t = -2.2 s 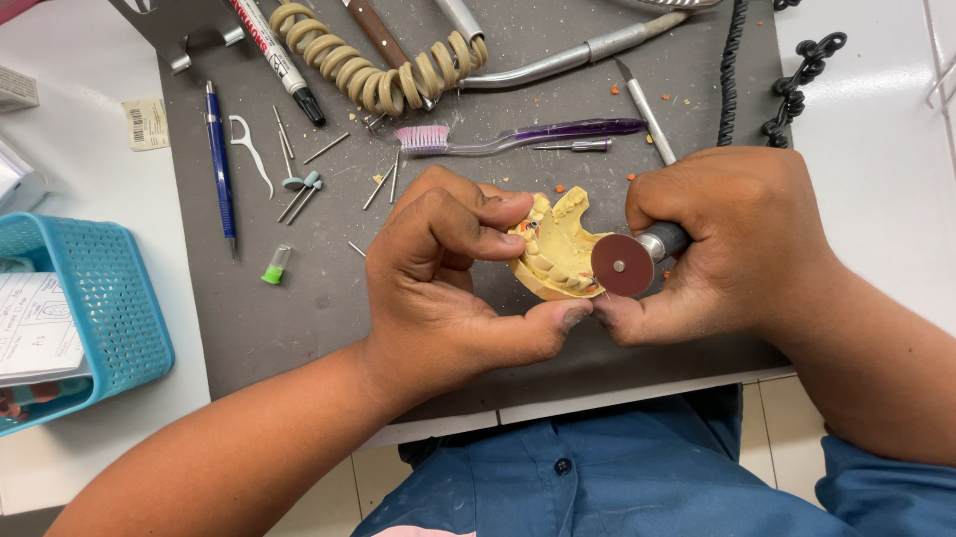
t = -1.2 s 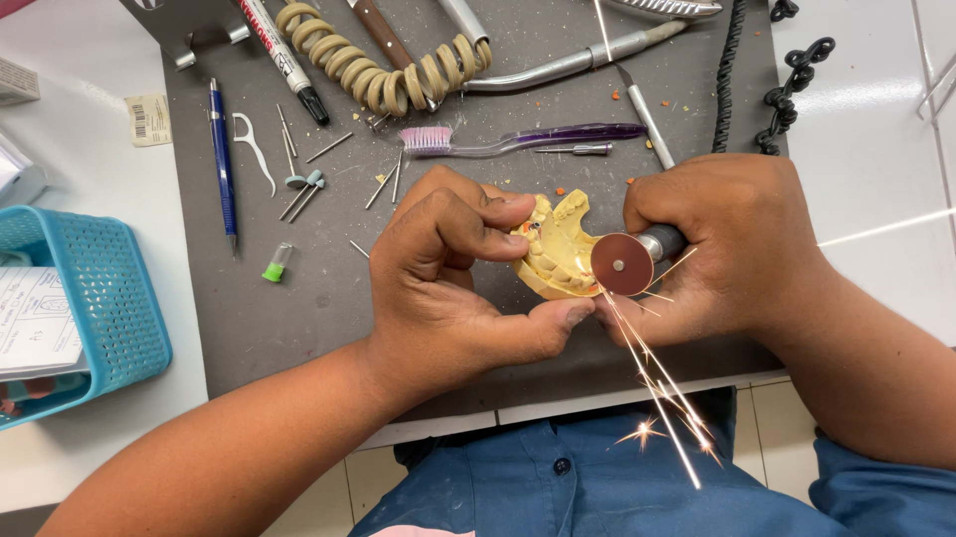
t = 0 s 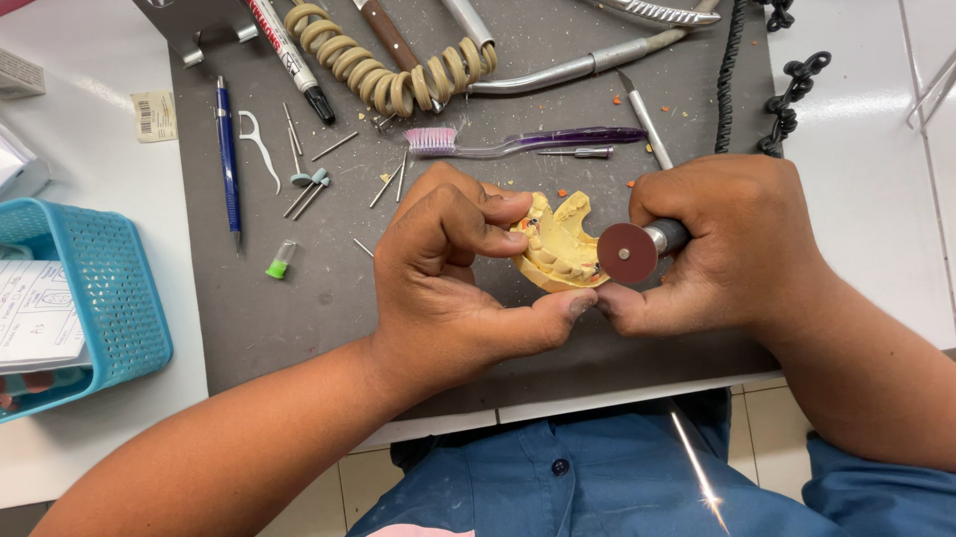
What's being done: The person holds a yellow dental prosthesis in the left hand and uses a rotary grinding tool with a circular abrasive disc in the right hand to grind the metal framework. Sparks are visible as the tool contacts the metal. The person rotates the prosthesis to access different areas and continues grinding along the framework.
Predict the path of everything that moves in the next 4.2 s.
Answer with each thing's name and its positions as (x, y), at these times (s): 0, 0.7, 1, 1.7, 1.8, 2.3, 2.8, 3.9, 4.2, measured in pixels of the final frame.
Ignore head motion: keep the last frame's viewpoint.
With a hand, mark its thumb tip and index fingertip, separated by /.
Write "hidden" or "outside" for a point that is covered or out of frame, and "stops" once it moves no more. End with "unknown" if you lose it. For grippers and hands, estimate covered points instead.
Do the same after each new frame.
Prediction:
right hand: (593, 297)/(664, 243) (591, 292)/(662, 244) (594, 297)/(661, 244) (595, 295)/(662, 245) (594, 297)/(662, 247) (597, 295)/(660, 244) (601, 292)/(662, 245) (598, 276)/(662, 236) (595, 281)/(660, 239)

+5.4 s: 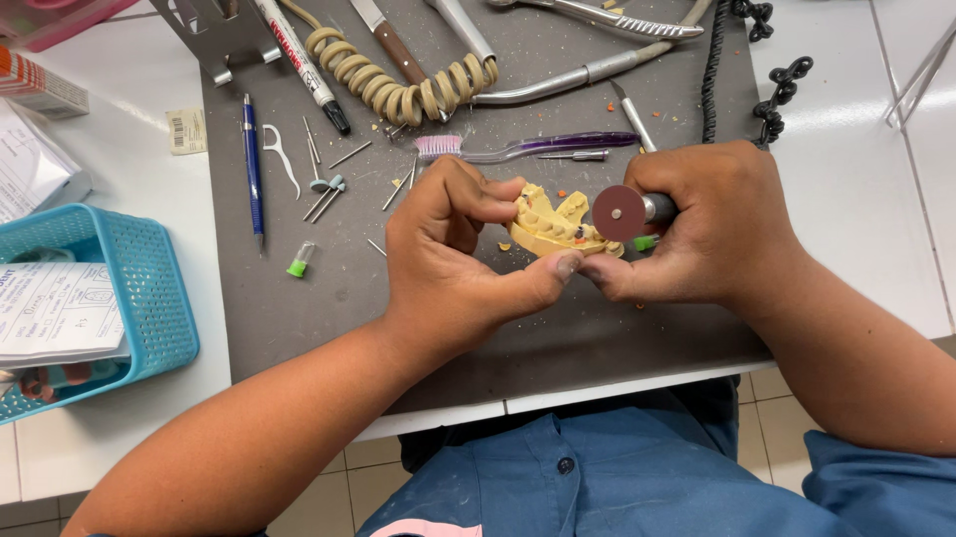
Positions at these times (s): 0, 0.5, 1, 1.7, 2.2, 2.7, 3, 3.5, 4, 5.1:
yellow dental model with metal framework: (556, 227) (560, 232) (560, 233) (560, 233) (585, 264) (587, 273) (576, 267) (579, 257) (580, 262) (581, 267)
rotary grinder with abrasive disc: (650, 209) (654, 218) (659, 223) (647, 226) (668, 247) (670, 223) (660, 211) (664, 209) (651, 212) (645, 213)
left hand: (566, 262)/(505, 228) (569, 265)/(512, 231) (572, 277)/(512, 237) (577, 281)/(508, 245) (559, 266)/(563, 217) (549, 222)/(613, 242) (530, 205)/(579, 239) (529, 196)/(593, 232) (534, 211)/(580, 229) (540, 217)/(576, 232)
right hand: (583, 266)/(649, 223) (589, 277)/(653, 227) (594, 282)/(654, 230) (596, 277)/(652, 229) (594, 328)/(670, 238) (602, 306)/(680, 219) (604, 300)/(676, 212) (605, 309)/(679, 211) (615, 303)/(667, 210) (611, 316)/(653, 219)

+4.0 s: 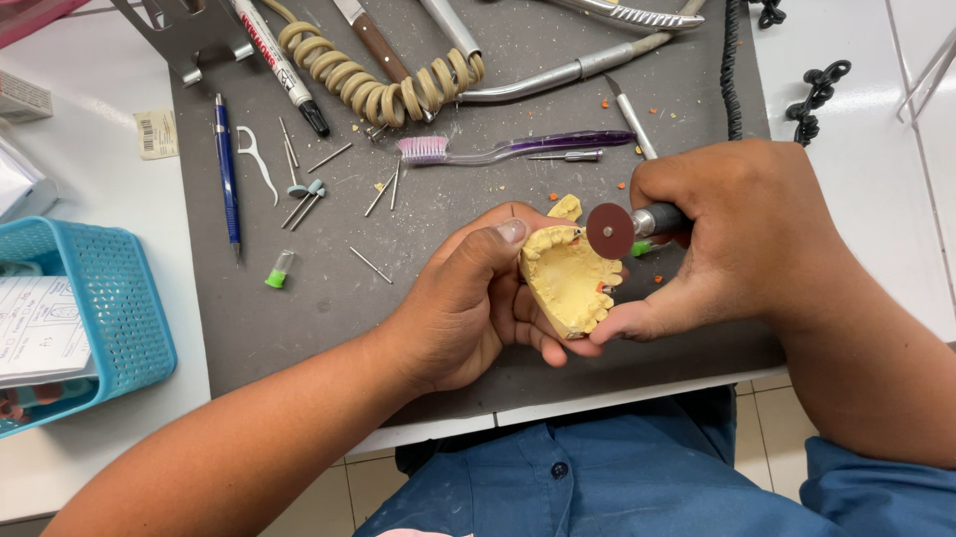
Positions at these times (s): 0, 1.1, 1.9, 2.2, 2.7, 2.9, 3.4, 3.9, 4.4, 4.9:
right hand: (607, 320)/(663, 220) (603, 334)/(648, 229) (604, 325)/(628, 223) (605, 324)/(626, 224) (602, 321)/(631, 223) (604, 320)/(636, 225) (601, 319)/(640, 225) (601, 321)/(636, 226) (600, 321)/(639, 228) (599, 322)/(631, 226)

